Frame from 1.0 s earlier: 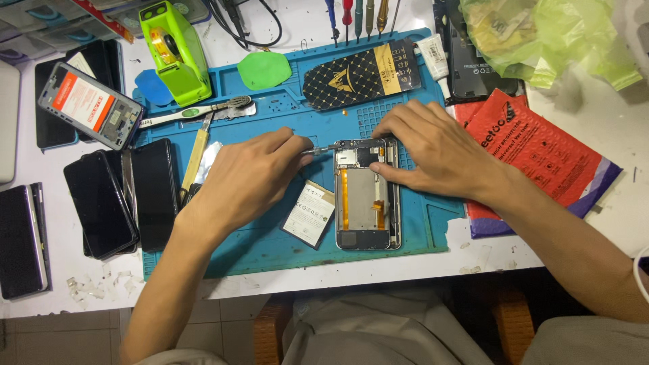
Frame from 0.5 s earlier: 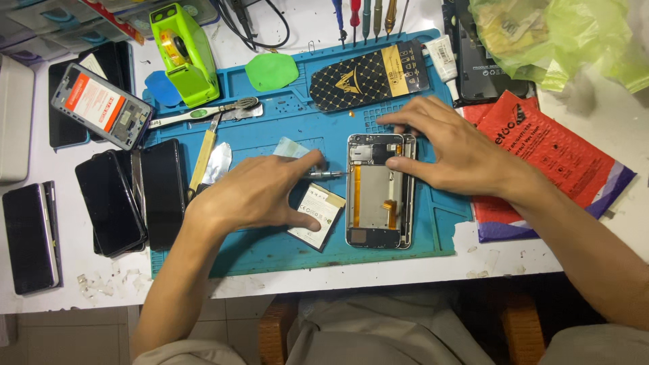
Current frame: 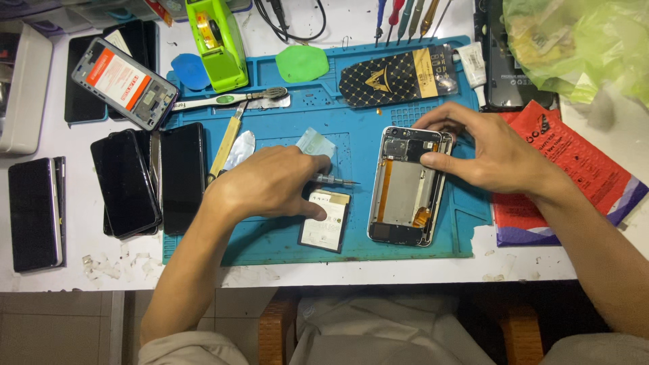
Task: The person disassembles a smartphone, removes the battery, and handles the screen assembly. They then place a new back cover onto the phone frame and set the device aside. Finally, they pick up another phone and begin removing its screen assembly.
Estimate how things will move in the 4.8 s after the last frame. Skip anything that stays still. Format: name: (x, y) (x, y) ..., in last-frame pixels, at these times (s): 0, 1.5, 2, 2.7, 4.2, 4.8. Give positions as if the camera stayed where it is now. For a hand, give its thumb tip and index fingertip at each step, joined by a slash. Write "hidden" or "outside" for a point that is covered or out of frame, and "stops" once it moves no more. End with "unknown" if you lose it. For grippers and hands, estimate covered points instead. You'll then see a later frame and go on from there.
small silver screwdriver: (331, 180) (346, 160) (344, 195) (321, 185) (401, 160) (389, 148)
white phone battery: (324, 220) (324, 222) (333, 226) (315, 218) (295, 173) (300, 192)
phone chassis with orange flex cables: (404, 188) (370, 184) stops
gold-edged phone housing with black interior: (436, 191) (435, 168) (459, 136) (503, 138) (465, 199) (451, 198)
left hand: (322, 223)/(312, 185) (357, 170)/(331, 182) (338, 258)/(326, 196) (322, 208)/(314, 197) (382, 158)/(393, 154) (371, 149)/(379, 147)
right hand: (425, 165)/(417, 134) (446, 120)/(439, 110) (514, 119)/(511, 102) (519, 148)/(535, 147) (441, 174)/(432, 149) (411, 173)/(410, 155)

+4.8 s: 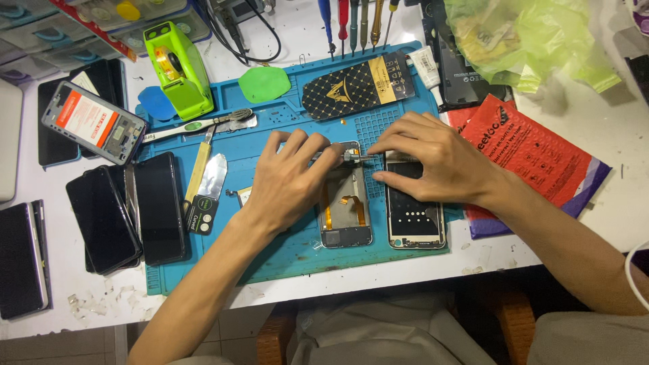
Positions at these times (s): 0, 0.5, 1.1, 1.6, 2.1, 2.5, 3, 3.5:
small silver screwdriver: (351, 157) (264, 95) (263, 99) hidden hidden hidden hidden hidden
left hand: (334, 160)/(342, 158) (243, 106)/(252, 102) (250, 108)/(249, 112) (297, 165)/(293, 168) (303, 161)/(288, 158) (302, 160)/(288, 159) (303, 160)/(287, 161) (296, 155)/(291, 166)
right hand: (377, 179)/(373, 161) (358, 139)/(358, 139) (318, 136)/(312, 121) (352, 184)/(350, 152) stops

